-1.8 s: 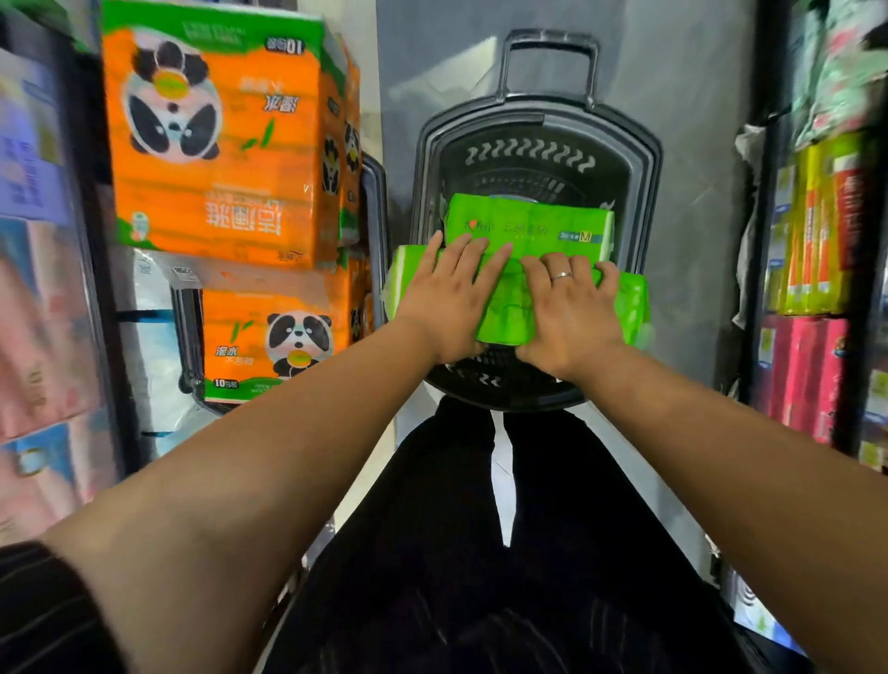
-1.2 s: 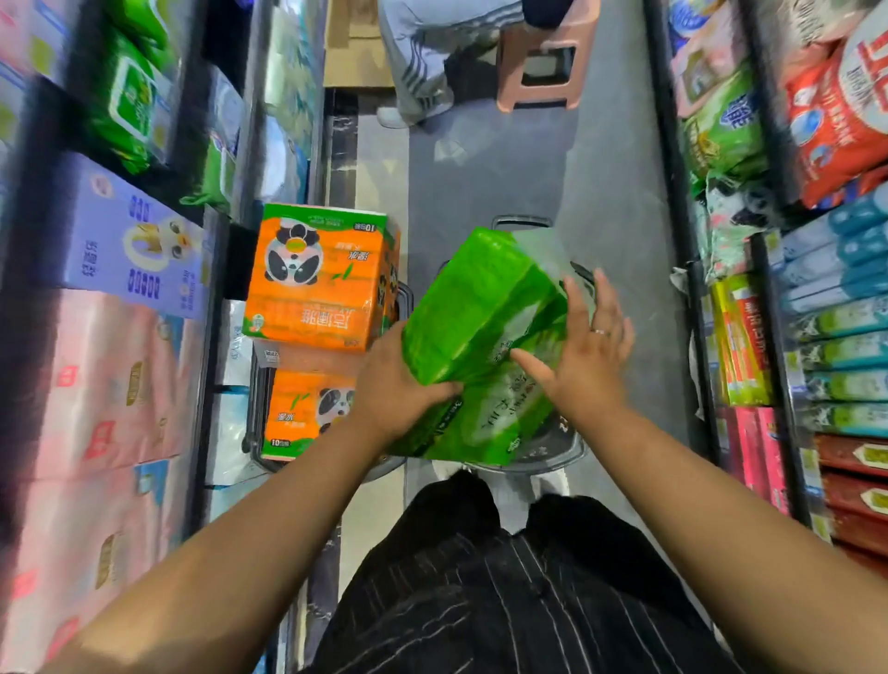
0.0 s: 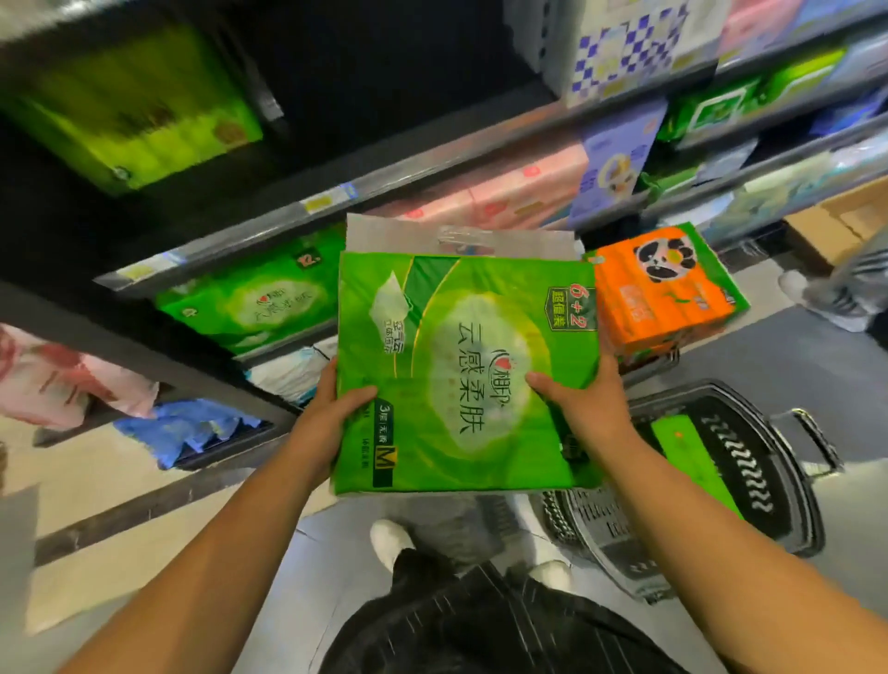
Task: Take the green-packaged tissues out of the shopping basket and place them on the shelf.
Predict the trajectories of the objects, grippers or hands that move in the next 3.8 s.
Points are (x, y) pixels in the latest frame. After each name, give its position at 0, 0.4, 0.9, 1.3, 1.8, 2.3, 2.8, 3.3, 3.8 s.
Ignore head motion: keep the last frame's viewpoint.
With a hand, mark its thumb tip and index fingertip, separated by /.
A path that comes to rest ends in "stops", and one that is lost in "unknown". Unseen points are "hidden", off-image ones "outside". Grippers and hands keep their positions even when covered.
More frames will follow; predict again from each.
green tissue pack: (468, 370) (273, 272) outside outside outside outside outside outside outside
left hand: (373, 389)/(348, 351) (171, 312)/(156, 282) outside outside outside outside outside outside outside
right hand: (519, 370)/(564, 343) (326, 257)/(396, 217) (33, 82)/(162, 12) outside outside outside outside outside outside

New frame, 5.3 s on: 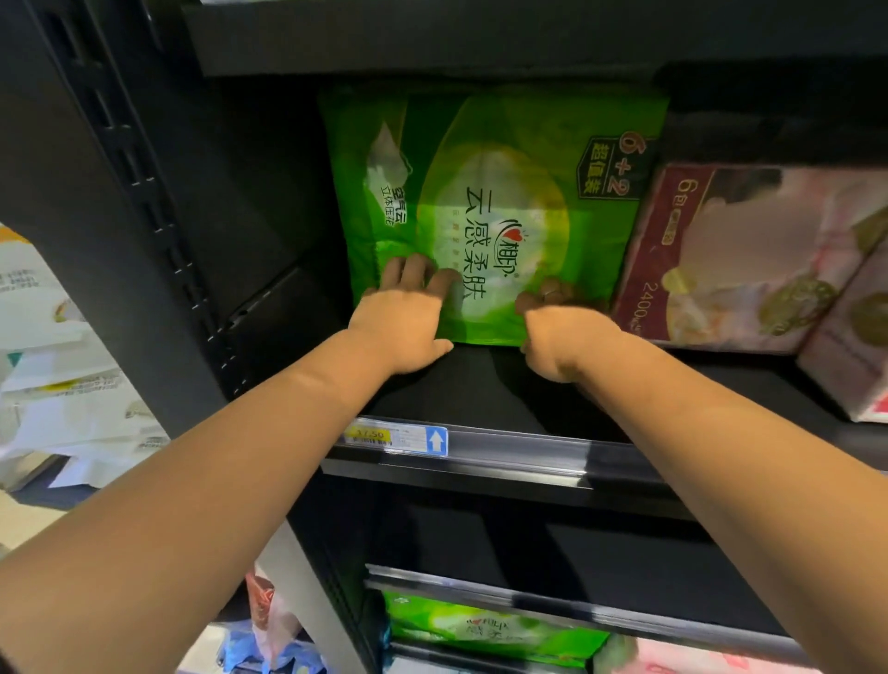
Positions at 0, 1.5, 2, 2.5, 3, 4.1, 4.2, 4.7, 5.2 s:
left hand: (449, 340)/(450, 267) outside unknown

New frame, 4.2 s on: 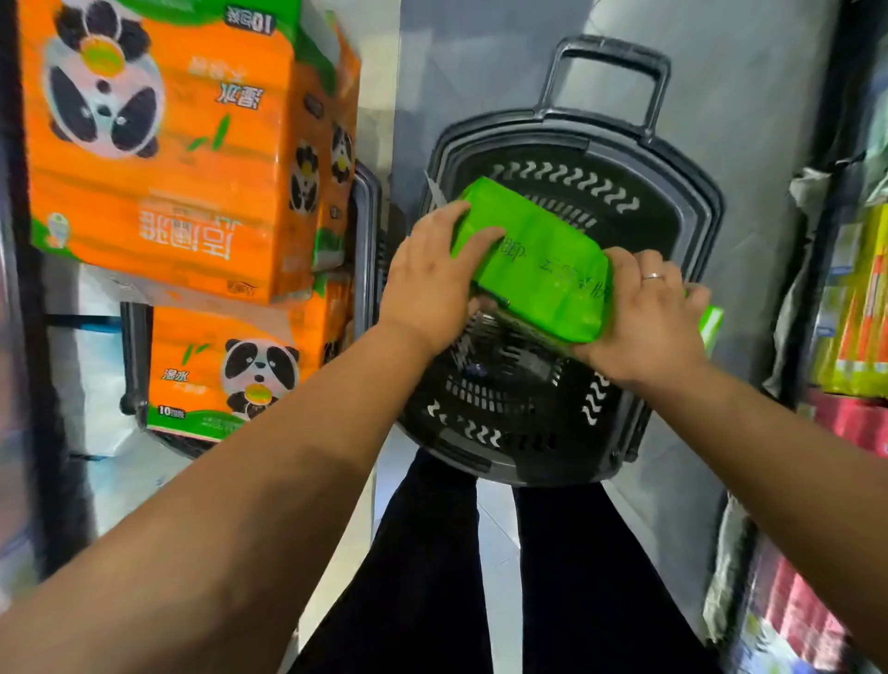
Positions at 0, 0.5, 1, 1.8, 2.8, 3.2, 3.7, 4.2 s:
green tissue pack: (569, 278) (608, 384) outside hidden hidden hidden hidden hidden
left hand: (486, 299)/(494, 227) (449, 333)/(383, 230) outside unknown
right hand: (563, 337)/(613, 253) (683, 549)/(816, 344) unknown

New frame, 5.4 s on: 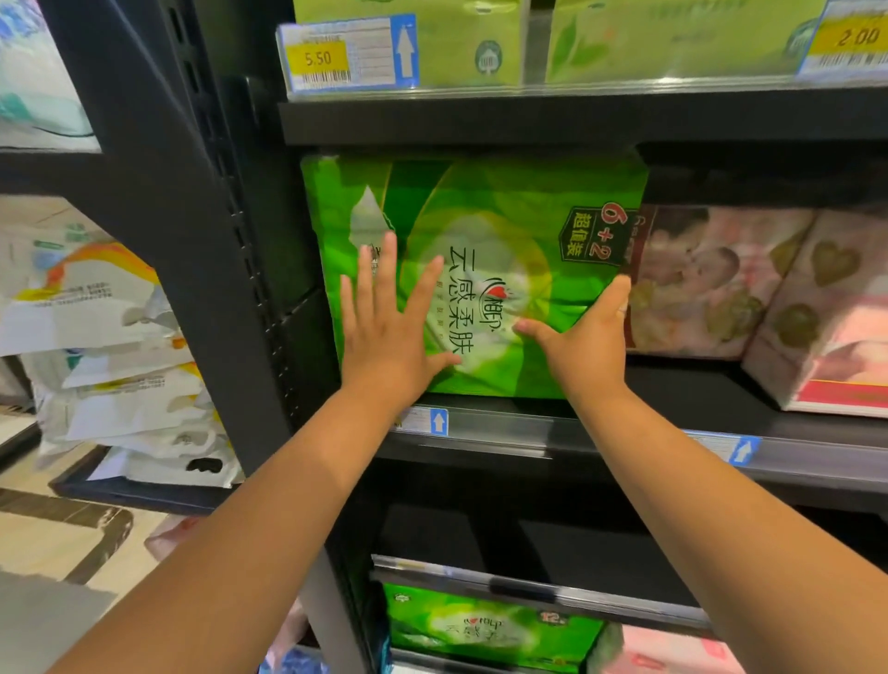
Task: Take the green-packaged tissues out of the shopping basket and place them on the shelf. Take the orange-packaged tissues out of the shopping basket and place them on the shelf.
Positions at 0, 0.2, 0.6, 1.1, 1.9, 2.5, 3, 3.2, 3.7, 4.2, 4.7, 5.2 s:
green tissue pack: (475, 278) (474, 273) (469, 270) (468, 269) (468, 296) stops
left hand: (461, 350)/(430, 244) (467, 356)/(438, 248) (452, 369)/(438, 261) (453, 346)/(436, 259) (656, 609)/(668, 510) outside outside outside outside outside outside outside
right hand: (517, 317)/(608, 276) (519, 321)/(611, 247) (503, 366)/(528, 257) (521, 363)/(537, 279) (725, 625)/(777, 569) outside outside outside outside outside outside outside

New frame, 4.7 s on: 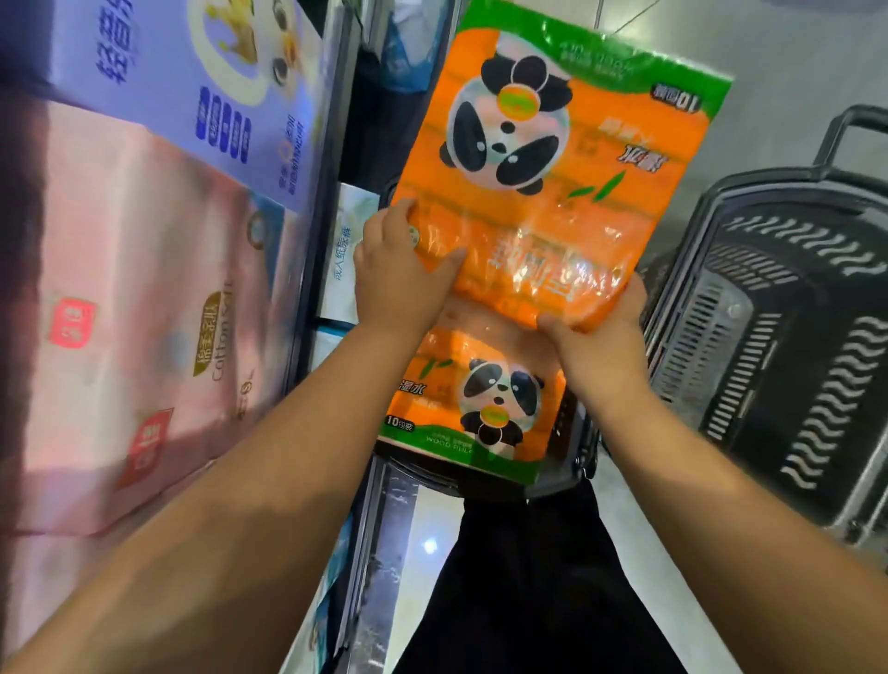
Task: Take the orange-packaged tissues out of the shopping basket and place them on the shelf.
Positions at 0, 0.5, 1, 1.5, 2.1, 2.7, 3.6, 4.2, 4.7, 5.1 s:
orange panda tissue pack: (552, 167) (530, 294) (510, 295) (494, 315) (477, 325) (480, 603) hidden hidden hidden hidden
left hand: (454, 241)/(405, 194) (433, 330)/(380, 278) (436, 340)/(372, 337) (415, 323)/(363, 293) (419, 377)/(403, 377) (395, 618)/(268, 574) unknown
right hand: (541, 314)/(612, 264) (543, 399)/(588, 378) (559, 294)/(638, 201) (555, 345)/(628, 294) (496, 300)/(535, 205) (569, 568)/(602, 429) unknown

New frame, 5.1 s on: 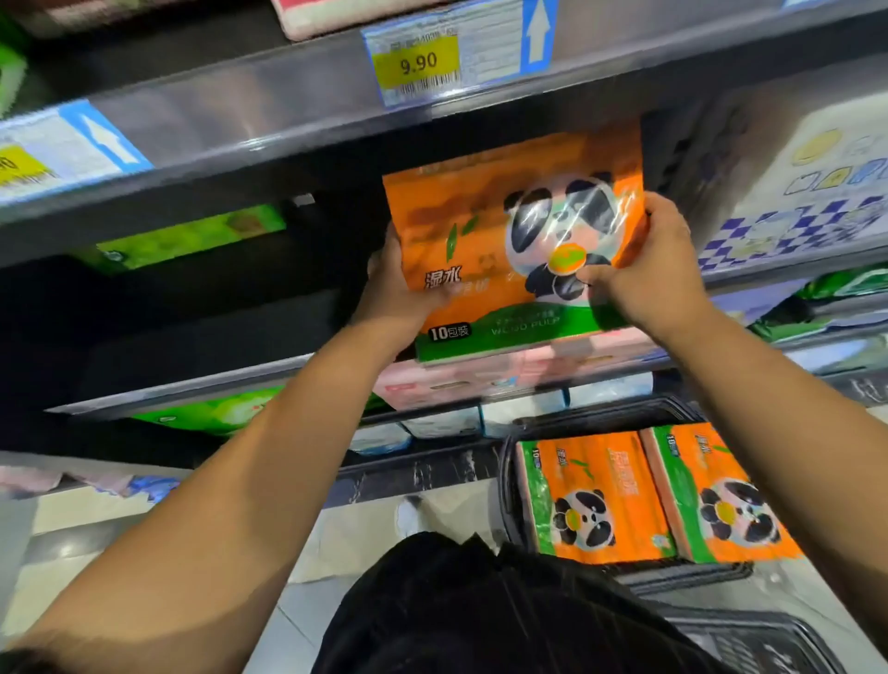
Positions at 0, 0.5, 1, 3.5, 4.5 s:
orange panda tissue pack: (516, 239) (517, 212) (515, 215) (527, 79) (541, 120)
left hand: (467, 278)/(410, 216) (466, 241)/(421, 190) (465, 288)/(408, 218) (488, 182)/(476, 136) (546, 285)/(550, 218)
right hand: (573, 273)/(614, 208) (576, 224)/(635, 175) (562, 270)/(614, 195) (532, 193)/(537, 150) (577, 284)/(602, 240)

